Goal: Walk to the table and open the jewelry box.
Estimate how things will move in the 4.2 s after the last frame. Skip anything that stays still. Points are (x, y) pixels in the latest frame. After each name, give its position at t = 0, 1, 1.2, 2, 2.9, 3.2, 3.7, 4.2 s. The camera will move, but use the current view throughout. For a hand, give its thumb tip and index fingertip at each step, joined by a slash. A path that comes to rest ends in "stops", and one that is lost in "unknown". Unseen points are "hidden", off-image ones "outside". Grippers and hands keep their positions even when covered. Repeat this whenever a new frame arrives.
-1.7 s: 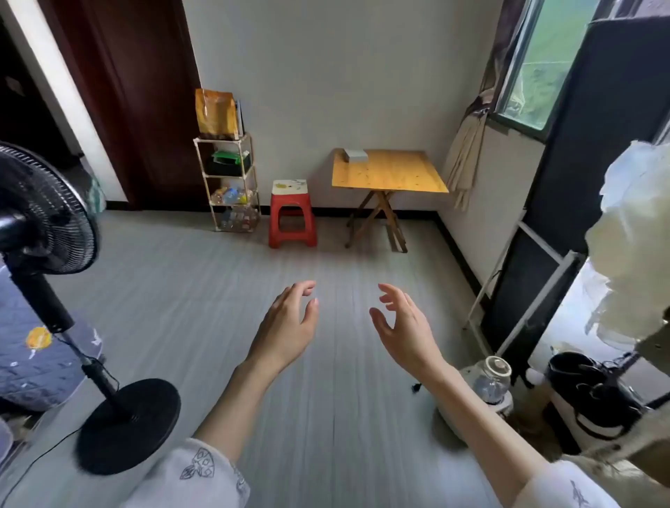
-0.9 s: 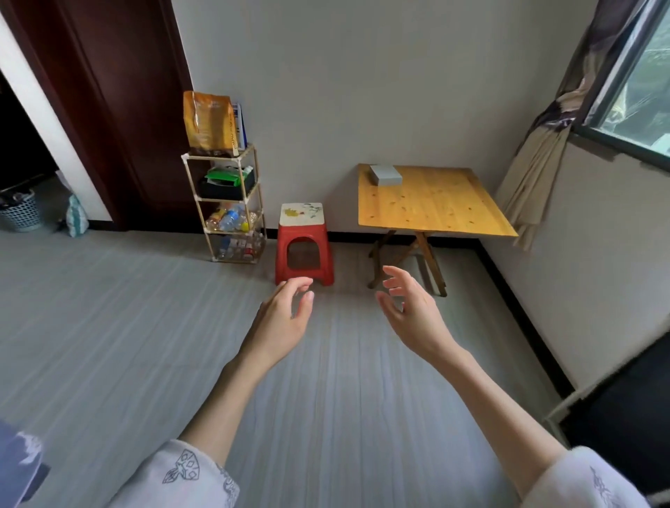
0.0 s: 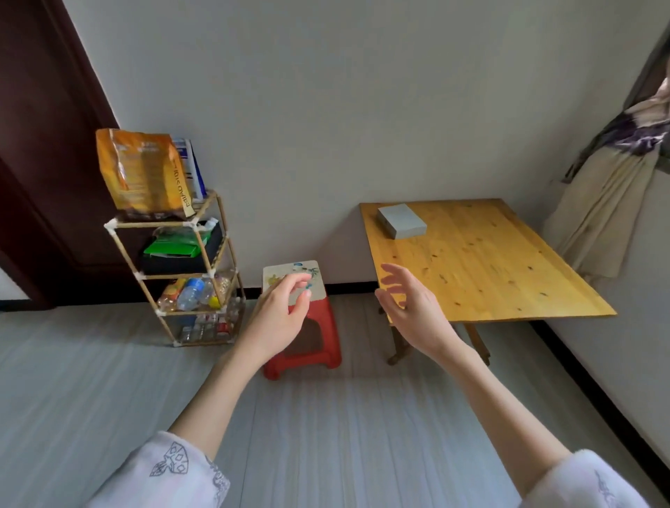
left hand: (307, 288)/(312, 274) (342, 177)/(349, 178) (359, 178)/(365, 180) (396, 192)/(399, 193) (400, 214)/(409, 209) (386, 214)/(398, 214) (382, 231)/(391, 220) (382, 228)/(391, 219)
right hand: (377, 286)/(380, 260) (374, 179)/(381, 174) (385, 183)/(391, 179) (409, 196)/(415, 198) (399, 216)/(410, 218) (396, 221)/(405, 219) (389, 231)/(399, 222) (390, 230)/(400, 224)

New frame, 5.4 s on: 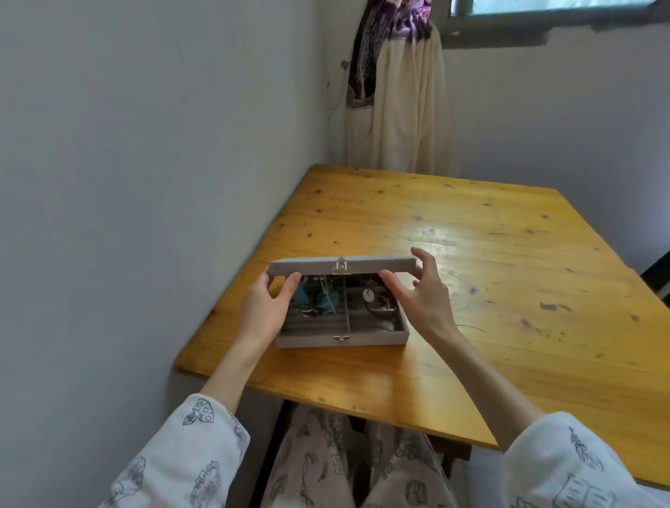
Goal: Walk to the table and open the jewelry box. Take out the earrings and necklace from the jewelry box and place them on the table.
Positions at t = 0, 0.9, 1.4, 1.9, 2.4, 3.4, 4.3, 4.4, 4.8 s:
grey jewelry box: (341, 299) (343, 264) (345, 249) (349, 218) stops
blue feather earring: (300, 296) (300, 296) (300, 296) (300, 296) (307, 269) (302, 283) (288, 269) (292, 265) (290, 257)
blue feather earring: (328, 301) (328, 301) (328, 301) (328, 301) (329, 270) hidden hidden hidden (340, 241)
left hand: (299, 272)/(280, 260) (289, 213)/(287, 190) (296, 203)/(296, 180) (296, 247)/(300, 231) (304, 278)/(308, 263) (286, 255)/(296, 248) (276, 247)/(283, 241) (280, 248)/(284, 238) (280, 212)/(282, 211)
right hand: (380, 270)/(410, 245) (381, 210)/(392, 190) (380, 202)/(389, 187) (365, 238)/(367, 222) (312, 282)/(318, 272) (327, 275)/(324, 280) (320, 240)/(319, 246) (321, 237)/(320, 240) (339, 210)/(330, 206)

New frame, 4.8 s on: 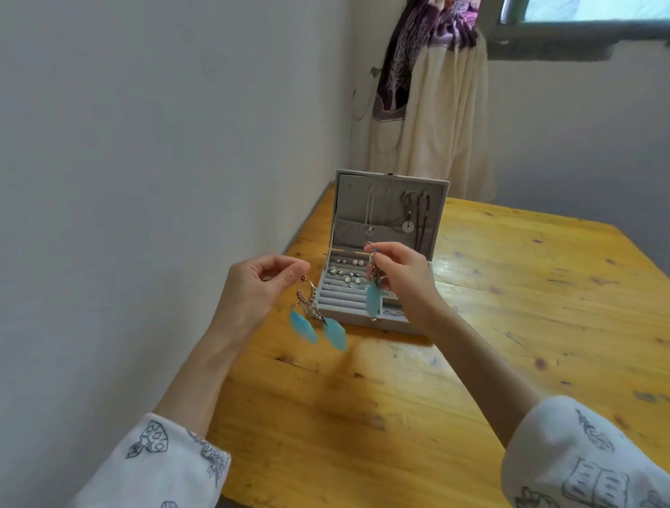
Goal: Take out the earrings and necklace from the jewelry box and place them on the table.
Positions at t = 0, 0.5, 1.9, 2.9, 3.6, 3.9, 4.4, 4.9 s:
blue feather earring: (313, 316) (329, 358) (314, 378) (325, 369) (313, 364) stops
blue feather earring: (374, 290) (376, 336) (365, 379) (357, 361) (330, 356) stops
silver necklace with drop pendant: (370, 215) (370, 215) (370, 215) (370, 215) (370, 215) (370, 215) (368, 209) (371, 200)
left hand: (305, 261)/(307, 259) (315, 272)/(314, 274) (322, 320)/(318, 326) (322, 348)/(329, 331) (323, 286)/(334, 278) (340, 232)/(347, 225) (342, 226)/(332, 203) (328, 200)/(334, 189)
right hand: (377, 254)/(365, 247) (370, 283)/(357, 286) (340, 329)/(339, 333) (347, 357)/(339, 340) (364, 284)/(355, 280) (379, 228)/(372, 229) (366, 205)/(363, 214) (380, 182)/(374, 185)

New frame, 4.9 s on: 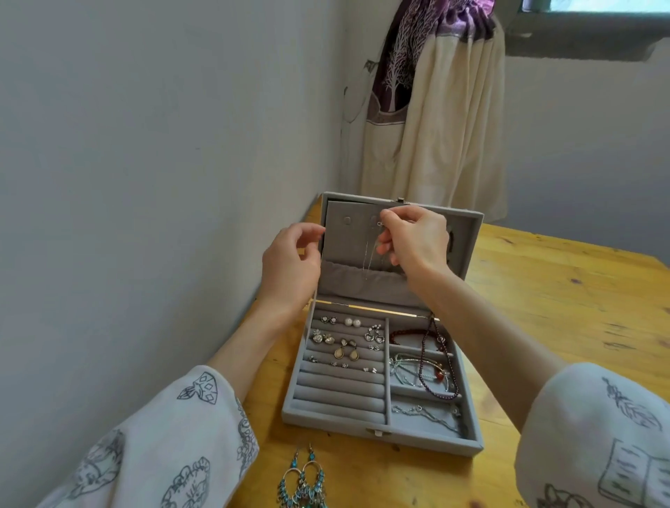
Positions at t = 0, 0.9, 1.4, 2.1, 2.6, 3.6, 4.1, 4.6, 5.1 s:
silver necklace with drop pendant: (374, 239) (395, 228) (394, 208) (398, 185) (426, 173) (601, 365) (596, 343) (619, 349) (619, 349)
left hand: (311, 238)/(320, 221) (379, 219)/(386, 201) (373, 197)/(374, 199) (363, 182)/(365, 179) (379, 165)/(382, 164) (548, 343)/(545, 342) (548, 327)/(547, 318) (524, 355)/(524, 337) (379, 258)/(380, 245)
right hand: (386, 213)/(378, 218) (395, 218)/(389, 224) (407, 210)/(397, 221) (428, 194)/(419, 197) (466, 190)/(465, 192) outside (660, 354)/(650, 353) (614, 357)/(597, 336) (449, 262)/(433, 256)

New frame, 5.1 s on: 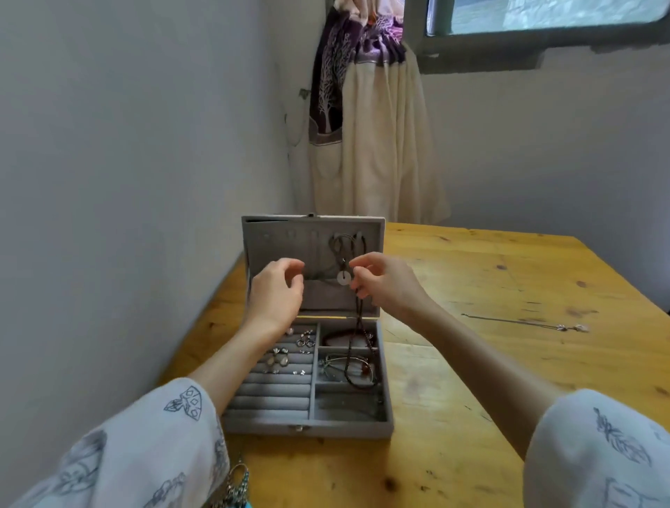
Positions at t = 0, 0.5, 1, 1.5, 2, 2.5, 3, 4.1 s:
silver necklace with fishtail pendant: hidden hidden (308, 241) (306, 203) (382, 296) (516, 350) (531, 337) (549, 340)
left hand: (297, 269)/(300, 257) (304, 252)/(302, 254) (305, 218)/(309, 217) (277, 189)/(286, 180) (338, 296)/(348, 297) (455, 337)/(458, 333) (475, 321)/(468, 322) (349, 320)/(364, 315)
right hand: (357, 264)/(347, 261) (332, 262)/(323, 256) (314, 249)/(318, 258) (337, 218)/(333, 225) (421, 287)/(426, 295) (587, 364)/(575, 349) (591, 337)/(584, 329) (425, 316)/(422, 308)

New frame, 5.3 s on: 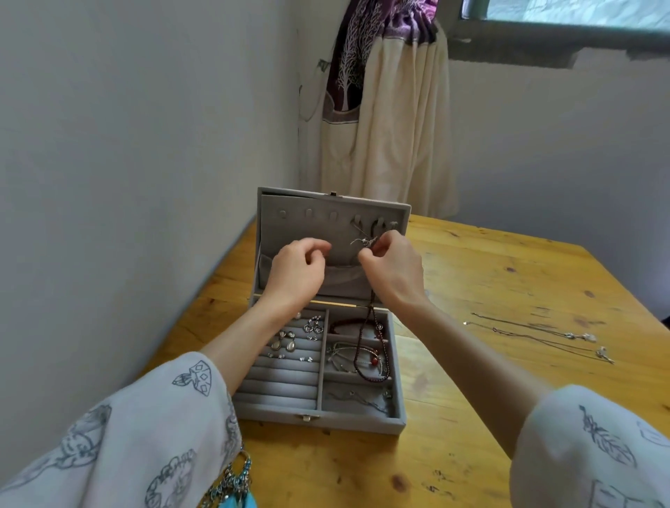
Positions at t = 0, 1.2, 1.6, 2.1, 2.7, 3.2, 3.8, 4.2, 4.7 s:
brown cord necklace with white disc pendant: (362, 239) (389, 199) (483, 256) (617, 342) (549, 353) (540, 355) (555, 362) stops
left hand: (317, 247)/(331, 240) (362, 189)/(363, 197) (401, 252)/(404, 268) (491, 306)/(486, 318) (450, 320)/(456, 333) (437, 329)/(430, 321) (445, 335)/(438, 317) (347, 277)/(353, 256) (343, 277)/(350, 259)
right hand: (365, 248)/(368, 248) (415, 210)/(407, 216) (563, 253)/(551, 262) outside (666, 369)/(647, 361) (658, 379)/(646, 361) (566, 356)/(554, 343) (398, 260)/(392, 256) (384, 235)/(390, 243)

